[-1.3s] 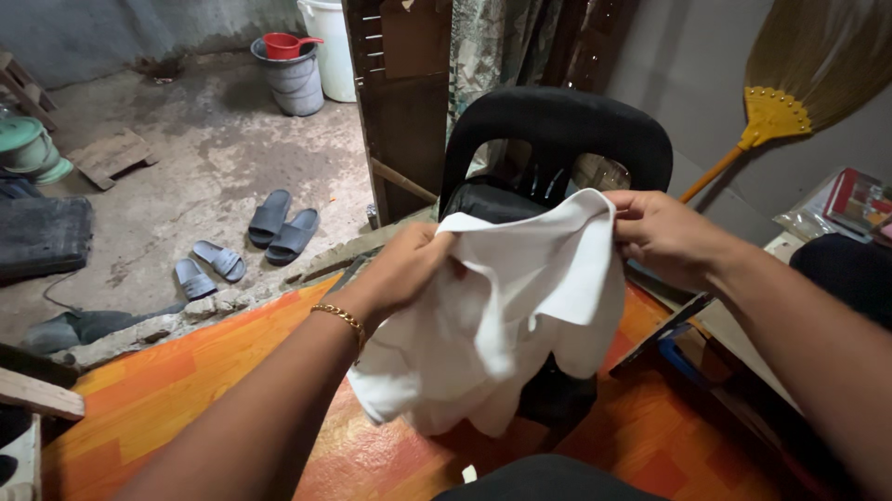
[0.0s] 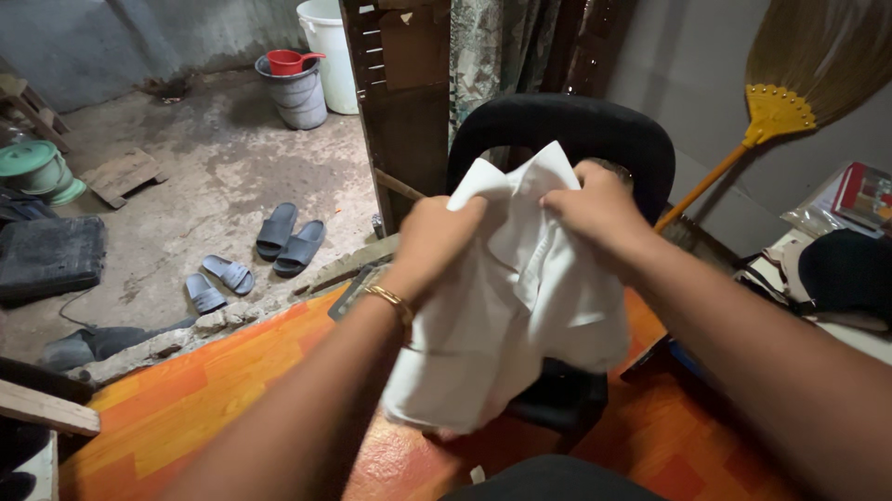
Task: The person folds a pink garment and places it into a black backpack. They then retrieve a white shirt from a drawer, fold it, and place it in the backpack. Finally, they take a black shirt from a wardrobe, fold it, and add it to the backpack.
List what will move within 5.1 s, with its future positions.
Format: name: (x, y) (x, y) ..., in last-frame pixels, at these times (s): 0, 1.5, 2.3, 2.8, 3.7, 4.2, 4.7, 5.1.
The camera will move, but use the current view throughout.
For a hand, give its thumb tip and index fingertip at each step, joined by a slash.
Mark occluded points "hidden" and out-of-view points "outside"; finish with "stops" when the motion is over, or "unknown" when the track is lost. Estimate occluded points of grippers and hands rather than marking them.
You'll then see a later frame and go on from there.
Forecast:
white collared shirt: (502, 292) (502, 264) (521, 281) (564, 273) (511, 282) (541, 258) (513, 287) (470, 337)
left hand: (481, 201)/(464, 220) (411, 223)/(417, 233) (470, 298)/(412, 267) (520, 310)/(517, 280) (487, 221)/(491, 202) (506, 234)/(527, 232) (453, 275)/(441, 299) (456, 282)/(474, 299)
right hand: (542, 201)/(550, 192) (608, 199)/(593, 180) (634, 171)/(620, 178) (623, 153)/(628, 164) (554, 180)/(554, 160) (614, 226)/(532, 249) (538, 258)/(506, 269) (469, 291)/(460, 283)

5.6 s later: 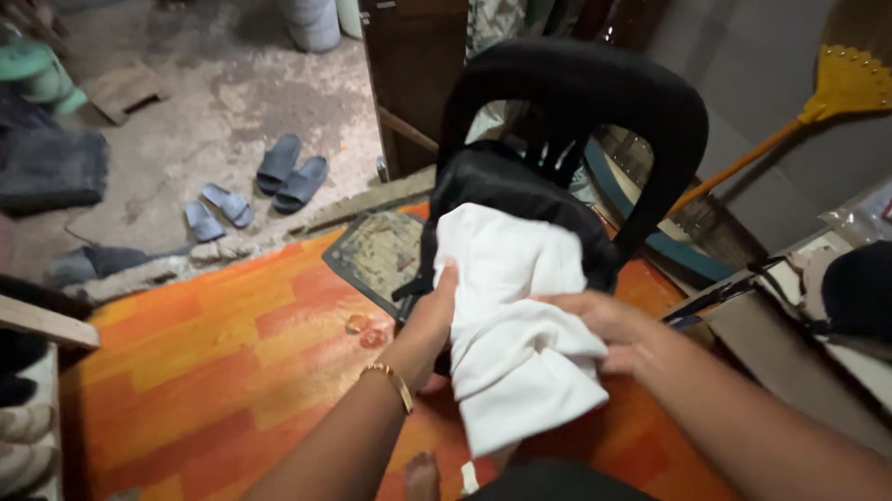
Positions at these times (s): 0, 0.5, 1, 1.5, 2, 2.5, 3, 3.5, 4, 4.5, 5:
white collared shirt: (516, 317) (572, 175) (542, 229) (540, 227) (536, 227) (517, 249) (499, 291) (499, 291) hidden hidden hidden
black backpack: (516, 195) (509, 279) (499, 276) (501, 279) (489, 284) (513, 275) (505, 263) (516, 287) hidden hidden hidden
left hand: (457, 275)/(463, 292) (479, 323)/(496, 283) (461, 336)/(466, 322) (486, 315)/(496, 284) (473, 317)/(472, 320) (478, 317)/(474, 320) (473, 321)/(468, 310) (393, 392)/(379, 384) outside unknown
right hand: (534, 297)/(515, 309) (592, 199)/(578, 188) (567, 230)/(556, 215) (568, 232)/(555, 214) (554, 231)/(544, 213) (545, 249)/(530, 223) (552, 293)/(547, 289) (518, 290)/(507, 282) outside outside outside

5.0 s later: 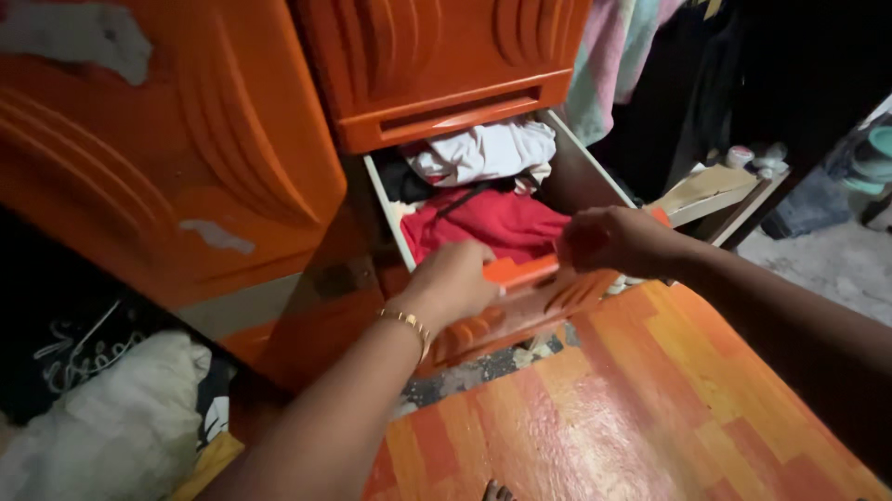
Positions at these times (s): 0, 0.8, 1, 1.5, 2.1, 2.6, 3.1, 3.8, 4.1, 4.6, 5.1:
orange plastic drawer: (530, 285) (502, 247) (502, 247) (502, 247) (502, 247) (502, 247) (502, 247) (502, 247) (502, 247) (502, 247) (502, 264)
white garment with red trim: (481, 153) (482, 166) (497, 143) (494, 150) (480, 156) (458, 180) (462, 159) (453, 148) (459, 152) (463, 145) (470, 171)
red garment: (481, 227) (481, 227) (486, 239) (459, 202) (460, 268) (457, 253) (446, 250) (450, 255) (451, 260) (470, 268) (466, 273)
left hand: (506, 299)/(496, 270) (488, 217)/(495, 160) (457, 163)/(463, 145) (452, 176)/(456, 153) (490, 185)/(463, 143) (506, 219)/(517, 169) (452, 187)/(468, 152) (449, 179)/(448, 140) (459, 205)/(448, 135) (488, 190)/(487, 175) (528, 166)/(524, 157)
right hand: (582, 275)/(570, 254) (552, 244)/(571, 234) (522, 274)/(552, 237) (478, 290)/(492, 243) (488, 292)/(512, 260) (478, 302)/(485, 245) (486, 310)/(475, 243) (487, 274)/(485, 248) (501, 256)/(511, 233) (469, 301)/(466, 239) (517, 262)/(526, 240)

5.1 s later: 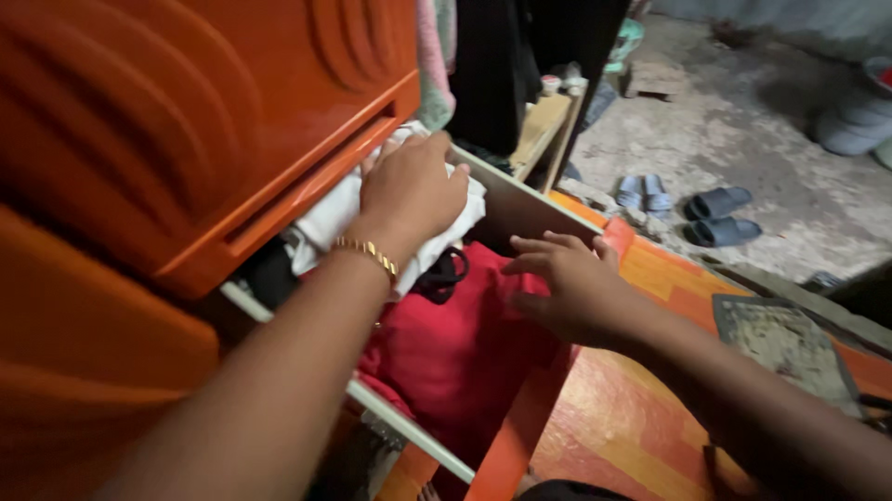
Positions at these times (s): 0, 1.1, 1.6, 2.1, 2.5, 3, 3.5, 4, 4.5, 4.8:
orange plastic drawer: (551, 369) (432, 332) (375, 252) (347, 245) stops
orange plastic drawer: hidden hidden (400, 322) (400, 322) (400, 322) (393, 280) (408, 272) (547, 343) (560, 376) (580, 388)
white garment with red trim: (390, 216) (353, 207) hidden hidden hidden hidden hidden hidden hidden hidden
left hand: (461, 189)/(443, 174) (410, 267)/(405, 246) (305, 398)/(304, 307) (291, 391)/(309, 308) (266, 373)/(304, 288) (242, 348)/(297, 298) (304, 354)/(292, 297) (462, 458)/(446, 413) (448, 430)/(452, 403) (455, 425)/(463, 416)
right hand: (508, 312)/(500, 277) (479, 184)/(453, 260) (415, 153)/(382, 192) (434, 264)/(421, 279) (459, 304)/(453, 316) (410, 303)/(405, 307) (416, 312)/(415, 315) (549, 353)/(537, 357) (517, 408)/(506, 400) (546, 422)/(517, 413)

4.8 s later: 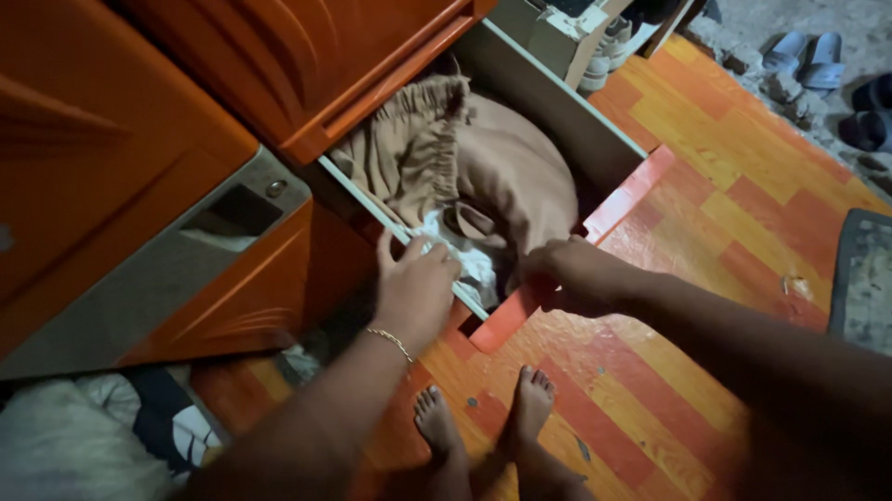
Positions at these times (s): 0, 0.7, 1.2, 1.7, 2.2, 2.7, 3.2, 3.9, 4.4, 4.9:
orange plastic drawer: (571, 250) (617, 214) stops
tan garment with elastic waistband: (488, 167) (495, 204) (484, 230) (478, 224) (487, 247) (463, 256) (488, 271) (474, 263) (469, 272) (454, 265)
gray-brown garment: hidden (573, 173) (534, 191) (498, 190) (547, 237) (507, 233) (569, 262) (542, 258) (532, 257) (490, 210)
light blue garment: hidden hidden hidden (535, 182) (535, 182) (512, 160) (580, 165) (580, 165) (595, 194) (591, 194)
left hand: (441, 280)/(452, 275) (515, 196)/(519, 119) (454, 205)/(482, 185) (481, 175)/(502, 152) (514, 193)/(507, 193) (474, 212)/(505, 194) (513, 218)/(525, 213) (502, 243)/(503, 246) (490, 243)/(513, 228) (473, 237)/(491, 220)
right hand: (542, 302)/(513, 287) (520, 194)/(551, 155) (535, 169)/(545, 178) (508, 206)/(508, 206) (576, 189)/(568, 193) (525, 239)/(512, 221) (526, 138)/(521, 141) (445, 167)/(432, 152) (501, 193)/(524, 181) (506, 213)/(512, 192)

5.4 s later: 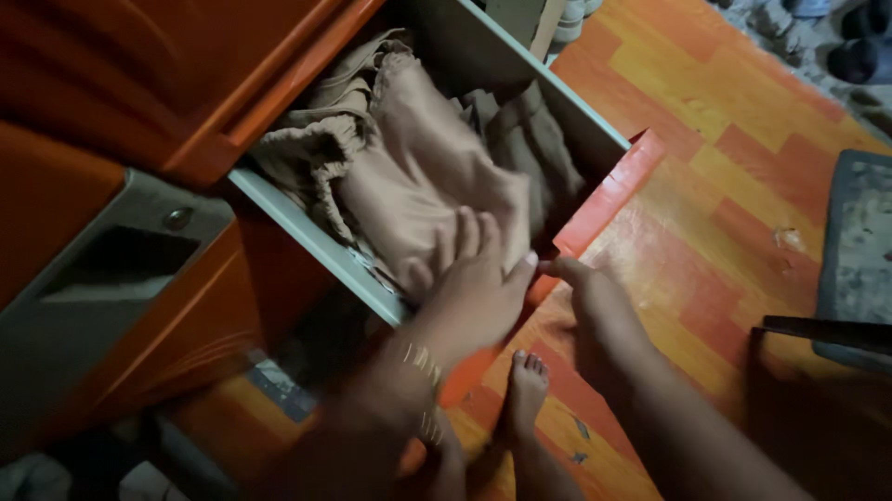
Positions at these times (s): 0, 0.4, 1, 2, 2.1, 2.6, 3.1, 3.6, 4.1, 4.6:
orange plastic drawer: (555, 264) (471, 198) (399, 349) stops
orange wardrobe door: (77, 244) (77, 244) outside outside outside outside outside outside stops
left hand: (504, 244)/(471, 195) (464, 188)/(475, 167) (201, 233)/(134, 210) (252, 437)/(220, 420) (251, 458)/(219, 443) outside outside outside unknown
right hand: (546, 253)/(568, 236) (483, 191)/(479, 199) (315, 85)/(293, 79) unknown

